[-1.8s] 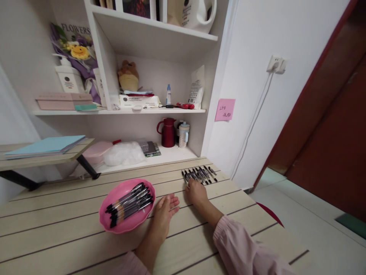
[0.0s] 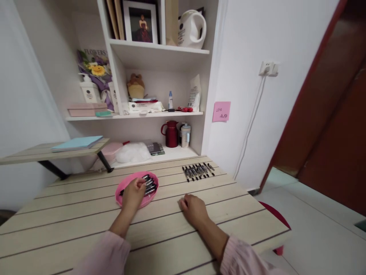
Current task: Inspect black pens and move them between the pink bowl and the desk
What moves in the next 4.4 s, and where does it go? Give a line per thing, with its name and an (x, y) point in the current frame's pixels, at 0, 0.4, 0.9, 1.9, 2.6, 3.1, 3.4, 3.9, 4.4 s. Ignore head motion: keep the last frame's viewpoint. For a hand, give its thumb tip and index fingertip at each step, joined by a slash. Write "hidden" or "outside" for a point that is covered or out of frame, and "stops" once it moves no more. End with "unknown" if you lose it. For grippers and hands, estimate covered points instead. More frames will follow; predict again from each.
left hand: (143, 186)/(144, 185) (143, 194)/(140, 197) (146, 192)/(144, 191) (180, 194)/(181, 192) (180, 192)/(178, 192) (180, 192)/(179, 192) (178, 190)/(179, 191) stops
right hand: (182, 201)/(185, 207) (182, 201)/(185, 208) (181, 200)/(184, 207) (184, 172)/(181, 176) (177, 177)/(180, 183) stops

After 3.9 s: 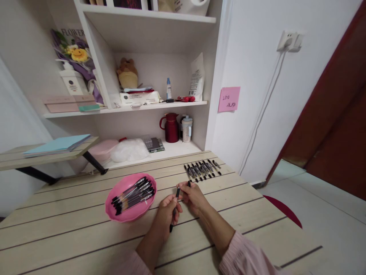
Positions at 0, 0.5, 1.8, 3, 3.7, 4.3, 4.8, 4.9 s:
clear and black pen cap: (189, 185) (188, 185) (185, 191) (178, 189) (184, 169) (185, 174) stops
right hand: (179, 183)/(180, 187) (178, 183)/(180, 188) (176, 188)/(176, 191) (182, 191)/(182, 198) (187, 173)/(187, 171) (192, 179)/(188, 180) stops

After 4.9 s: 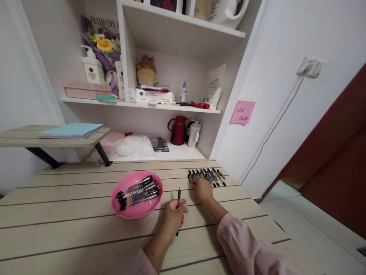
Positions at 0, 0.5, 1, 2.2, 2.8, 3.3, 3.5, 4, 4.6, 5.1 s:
black pen: (178, 211) (178, 211) (178, 212) (178, 211) (175, 203) (188, 180) stops
left hand: (186, 205)/(186, 202) (186, 205)/(186, 203) (187, 203)/(187, 204) (187, 203)/(187, 204) (176, 194)/(181, 194) (175, 193)/(179, 194) (176, 193)/(180, 194) stops
right hand: (195, 185)/(193, 186) (195, 184)/(195, 184) (204, 186)/(202, 188) (193, 183)/(195, 184) (180, 219)/(182, 222) (193, 189)/(191, 190) (193, 188)/(192, 189) stops

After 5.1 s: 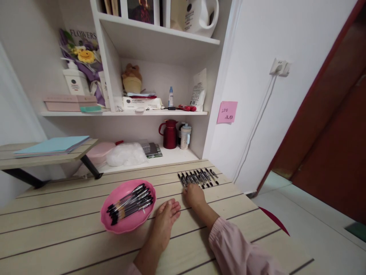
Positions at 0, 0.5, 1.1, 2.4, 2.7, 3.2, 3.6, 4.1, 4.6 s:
black pen: hidden hidden hidden (173, 215) (180, 223) (184, 213) (178, 225) stops
clear and black pen cap: hidden hidden hidden (179, 195) (184, 198) hidden hidden hidden (188, 199)
left hand: (171, 201)/(175, 201) (171, 201)/(174, 201) (146, 196)/(149, 195) (178, 211)/(175, 212) (187, 214)/(183, 215) (190, 221)/(187, 214) (183, 212)/(182, 218) stops
right hand: (186, 191)/(188, 192) (196, 201)/(198, 202) (186, 218)/(186, 218) (186, 192)/(177, 199) (179, 193)/(179, 200) (188, 187)/(185, 190) (184, 193)/(182, 199) (181, 195)/(180, 200) (181, 198)/(179, 201)

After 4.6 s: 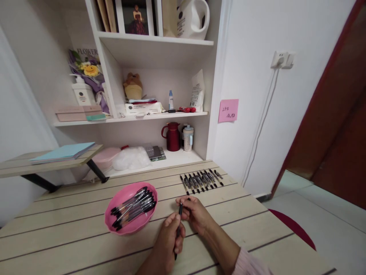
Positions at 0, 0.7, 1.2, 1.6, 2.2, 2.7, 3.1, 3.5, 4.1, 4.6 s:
black pen: (178, 228) (176, 228) (176, 226) (173, 223) (168, 219) stops
clear and black pen cap: (188, 200) (188, 202) (193, 197) (185, 208) (182, 200) (183, 196) (179, 182) stops
left hand: (181, 212)/(183, 221) (180, 212)/(182, 219) (179, 213)/(182, 215) (175, 211)/(178, 214) (170, 208)/(172, 210) stops
right hand: (181, 199)/(179, 202) (179, 201)/(180, 205) (184, 194)/(186, 199) (182, 209)/(182, 211) (181, 188)/(181, 193) (190, 201)/(187, 200) (182, 185)/(182, 183) (182, 184)/(182, 182) (186, 189)/(188, 191) (183, 193)/(185, 191)

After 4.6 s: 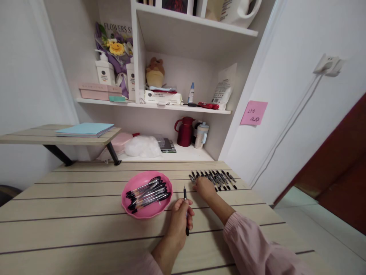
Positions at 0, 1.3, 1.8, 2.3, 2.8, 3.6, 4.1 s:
black pen: (186, 211) (186, 211) (185, 209) (188, 195) (193, 182) stops
left hand: (190, 201)/(190, 204) (189, 200)/(190, 205) (186, 199)/(188, 202) (184, 196)/(187, 196) stops
right hand: (196, 188)/(197, 186) (193, 178)/(196, 177) (196, 197)/(196, 204) (192, 206)/(192, 212) (196, 189)/(196, 189) (203, 191)/(202, 192) (198, 187)/(198, 187)

